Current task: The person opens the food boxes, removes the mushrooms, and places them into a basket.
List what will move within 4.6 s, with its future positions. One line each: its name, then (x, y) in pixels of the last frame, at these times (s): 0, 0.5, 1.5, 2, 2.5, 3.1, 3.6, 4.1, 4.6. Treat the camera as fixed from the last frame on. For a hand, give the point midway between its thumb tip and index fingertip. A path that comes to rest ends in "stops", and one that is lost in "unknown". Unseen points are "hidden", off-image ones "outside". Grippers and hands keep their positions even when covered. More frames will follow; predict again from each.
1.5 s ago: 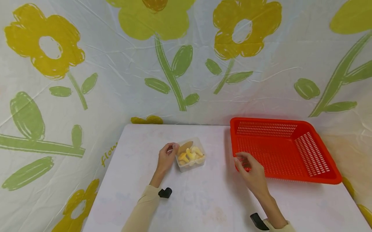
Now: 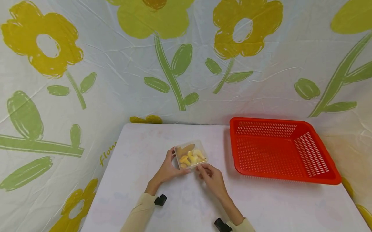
left hand: (188, 158) (189, 160) (189, 161) (190, 161) (190, 161) (190, 161) (191, 161) (186, 155) (184, 152)
right hand: (203, 168) (201, 168) (200, 168) (199, 167) (199, 168) (199, 167) (207, 165) (209, 159) (210, 153)

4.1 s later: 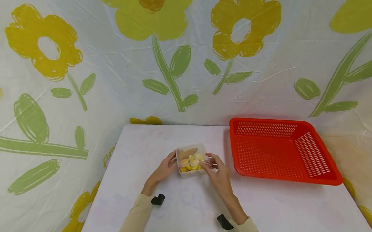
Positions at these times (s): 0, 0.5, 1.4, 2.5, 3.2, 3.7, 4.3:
left hand: (186, 156) (184, 153) (184, 151) (185, 154) (184, 148) stops
right hand: (209, 160) (210, 154) (208, 130) (207, 136) (202, 141) (196, 155) (200, 152)

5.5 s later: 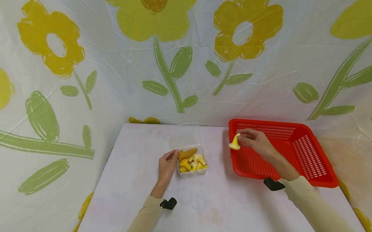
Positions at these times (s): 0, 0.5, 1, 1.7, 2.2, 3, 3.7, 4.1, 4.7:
small yellow chanterelle mushroom: (235, 142) (245, 145) (243, 156) stops
right hand: (244, 136) (252, 140) (248, 151) (247, 145) (241, 139) (216, 143) (198, 152) (193, 156) (196, 157)

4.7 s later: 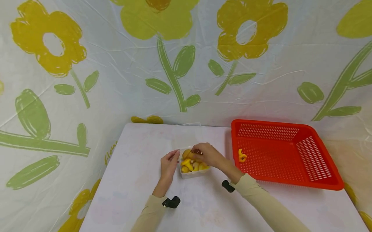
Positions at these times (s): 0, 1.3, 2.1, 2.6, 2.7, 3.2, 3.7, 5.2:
large tan thick-stemmed mushroom: (189, 155) (232, 139) (249, 143) (249, 148) stops
right hand: (198, 155) (240, 140) (257, 143) (257, 148) (258, 149) (258, 145) (248, 143) (203, 157)

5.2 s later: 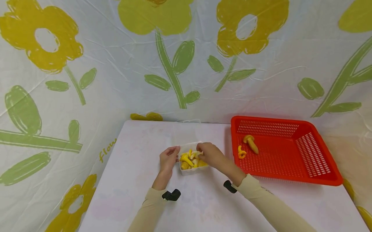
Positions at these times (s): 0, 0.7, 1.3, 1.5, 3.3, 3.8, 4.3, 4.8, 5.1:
small yellow chanterelle mushroom: (198, 155) (197, 154) (195, 154) (198, 153) (252, 135) (259, 140) (260, 144) (266, 146) (266, 146)
right hand: (203, 155) (202, 159) (204, 155) (207, 152) (259, 135) (268, 139) (269, 140) (261, 139) (253, 139)

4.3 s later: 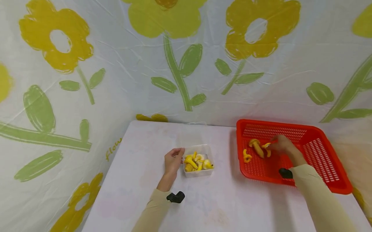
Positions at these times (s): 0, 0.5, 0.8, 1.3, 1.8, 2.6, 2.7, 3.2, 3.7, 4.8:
small yellow chanterelle mushroom: (208, 164) (208, 164) (208, 164) (208, 164) (208, 164) (204, 163) (204, 163) (207, 162) (212, 151) (253, 142)
right hand: (276, 145) (267, 143) (259, 143) (235, 147) (212, 156) (209, 163) (209, 162) (210, 160) (221, 149) (262, 139)

